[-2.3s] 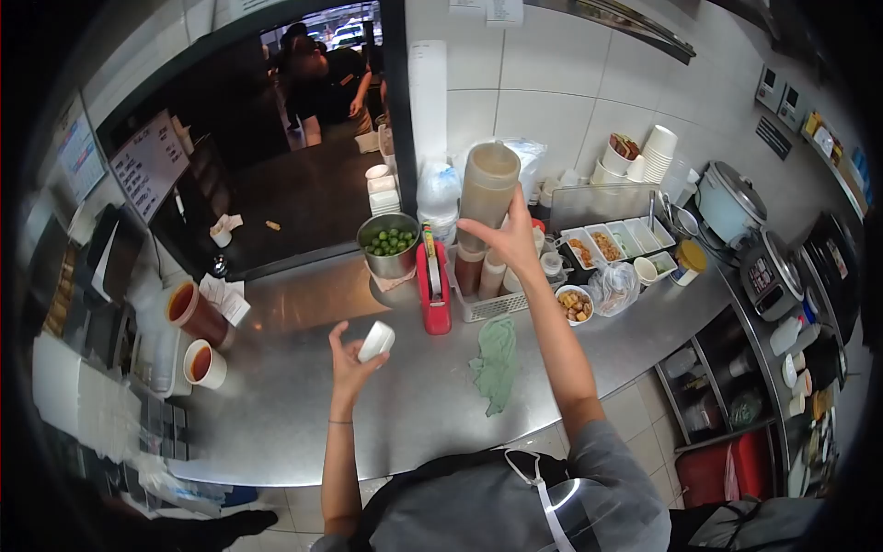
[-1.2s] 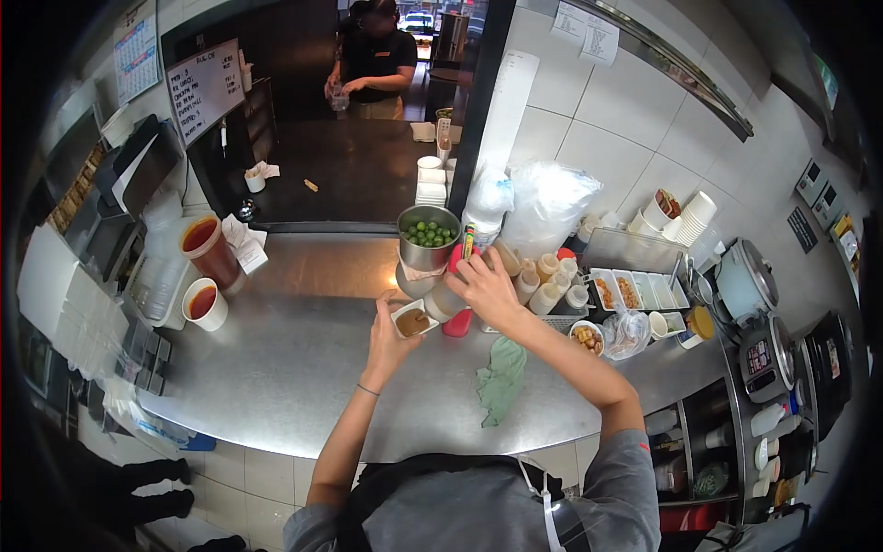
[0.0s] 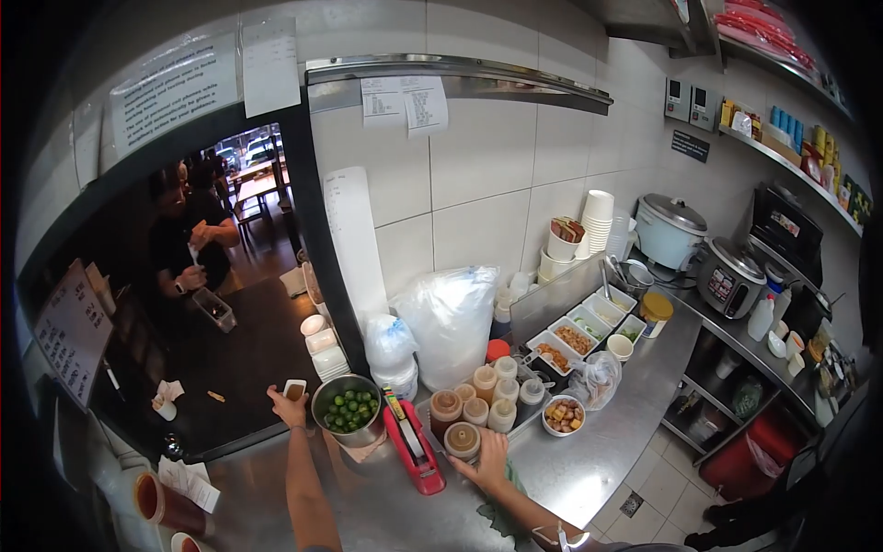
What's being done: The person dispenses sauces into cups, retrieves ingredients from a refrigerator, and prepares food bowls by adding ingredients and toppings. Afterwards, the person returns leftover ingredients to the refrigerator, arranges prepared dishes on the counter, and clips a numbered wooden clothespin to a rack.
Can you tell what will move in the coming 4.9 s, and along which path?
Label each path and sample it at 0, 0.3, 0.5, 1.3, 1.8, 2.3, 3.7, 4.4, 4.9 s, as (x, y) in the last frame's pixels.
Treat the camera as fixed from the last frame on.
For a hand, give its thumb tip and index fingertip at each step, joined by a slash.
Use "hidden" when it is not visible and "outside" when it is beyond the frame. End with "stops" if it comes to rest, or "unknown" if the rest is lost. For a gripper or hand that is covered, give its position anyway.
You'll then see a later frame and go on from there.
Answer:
small white square sauce dish: (294, 391) (306, 371) (306, 371) (303, 372) (312, 378) (312, 378) hidden hidden hidden
left hand: (305, 393)/(275, 383) (309, 374)/(288, 365) (301, 371)/(289, 356) (326, 362)/(324, 364) (342, 402)/(315, 376) outside unknown

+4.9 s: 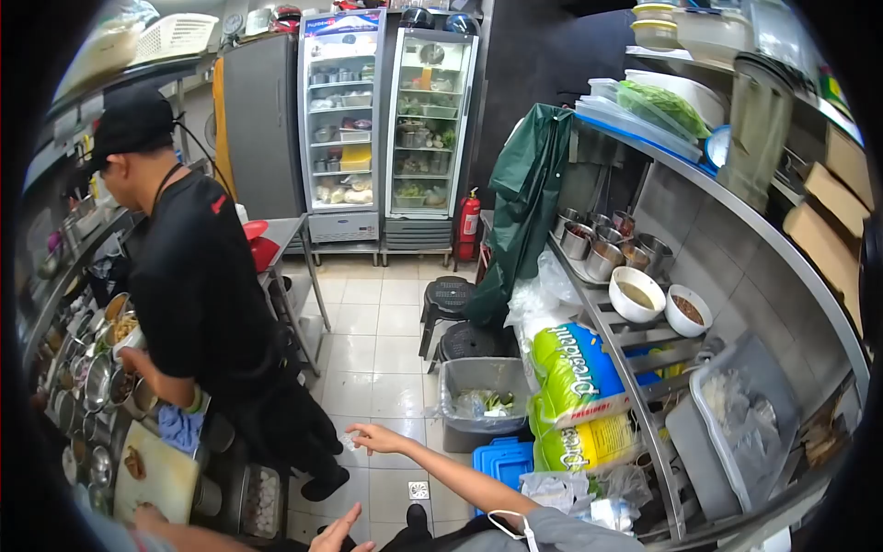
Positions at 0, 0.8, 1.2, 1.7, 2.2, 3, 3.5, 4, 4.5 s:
glass refrigerator door: (428, 127) (428, 127) (428, 127) (428, 127) (428, 127) (427, 108) (426, 113) (428, 102) (386, 86)
left hand: (370, 548)/(360, 513) (356, 291)/(347, 280) (342, 242)/(335, 236) (368, 217)/(368, 212) (377, 193)/(377, 192) (466, 107)/(464, 104) (470, 107)/(466, 107) (457, 111)/(454, 109) (415, 123)/(406, 115)
right hand: (352, 437)/(345, 429) (404, 254)/(383, 264) (409, 281)/(405, 293) (393, 234)/(389, 243) (379, 183)/(376, 183) (445, 183)/(443, 184) (466, 158)/(466, 158) (475, 133)/(474, 130) (447, 105)/(447, 98)

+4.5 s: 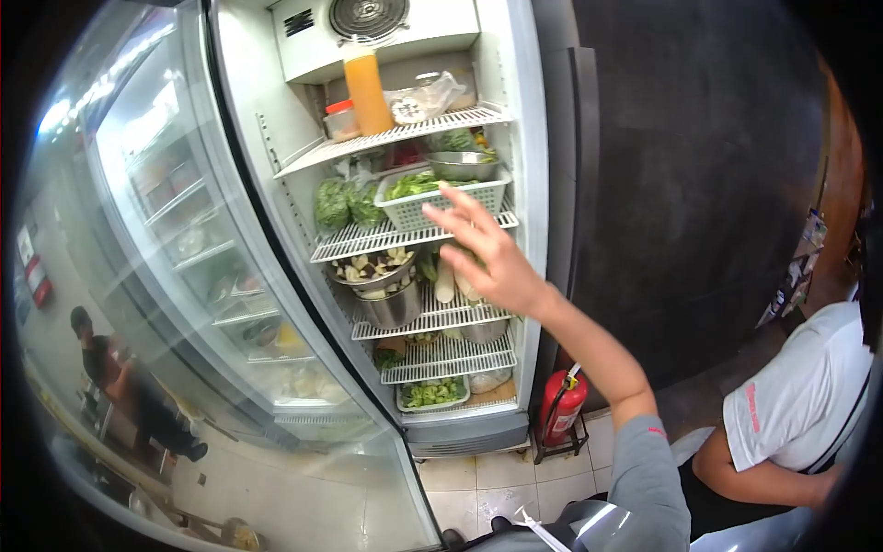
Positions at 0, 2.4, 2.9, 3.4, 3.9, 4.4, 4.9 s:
squeeze bottle of orange sauce: (366, 90) hidden (288, 119) stops
knotted clear plastic bag of pale food: hidden (384, 101) (387, 97) (392, 93) (322, 106) (329, 344) (310, 388)

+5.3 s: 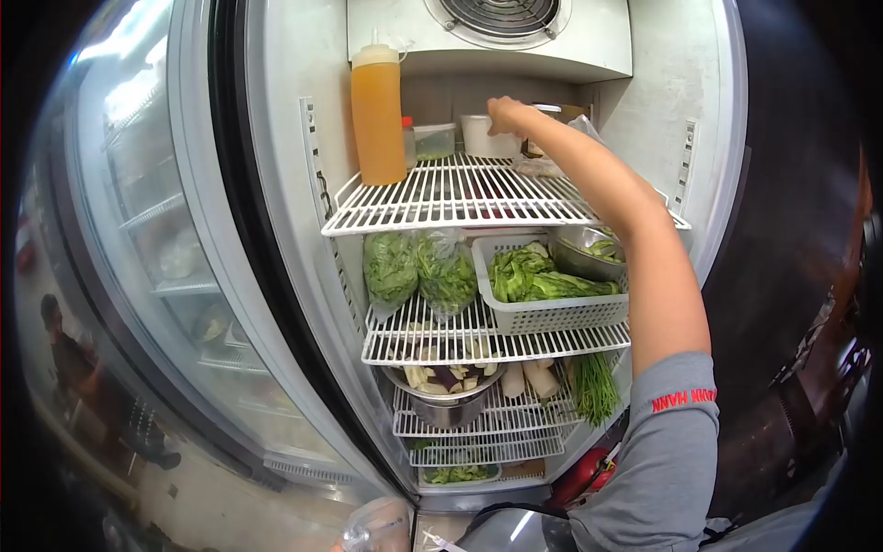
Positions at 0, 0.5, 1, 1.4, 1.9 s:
knotted clear plastic bag of pale food: (378, 527) (375, 535) (372, 545) outside (369, 547)
white paper tub with clear lid: (488, 135) (481, 129) (499, 271) (446, 509) (478, 463)
right hand: (495, 128)/(498, 116) (492, 103)/(513, 103) (633, 271)/(612, 214) (515, 536)/(527, 525) (569, 476)/(580, 450)

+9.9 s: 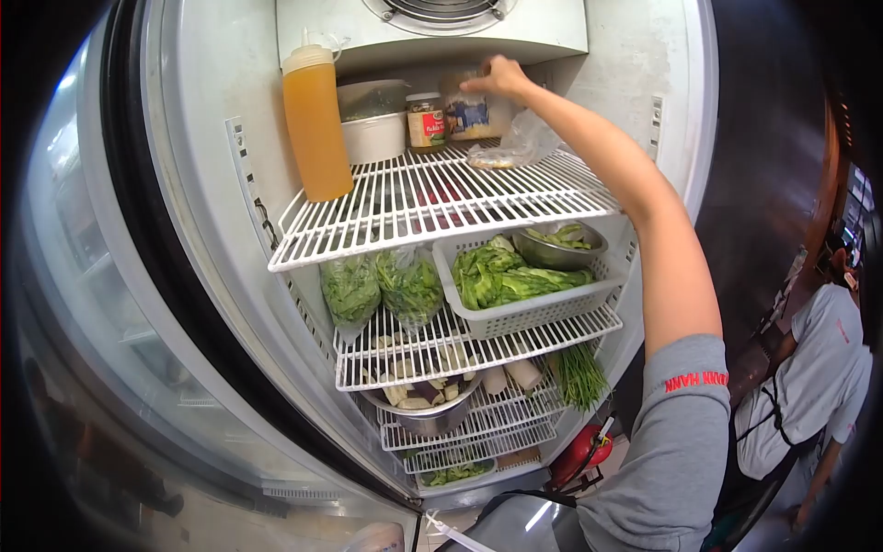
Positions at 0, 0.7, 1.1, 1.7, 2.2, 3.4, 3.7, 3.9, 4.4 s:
large jar with mustard-yellow lid: hidden (644, 221) outside hidden hidden hidden hidden hidden hidden

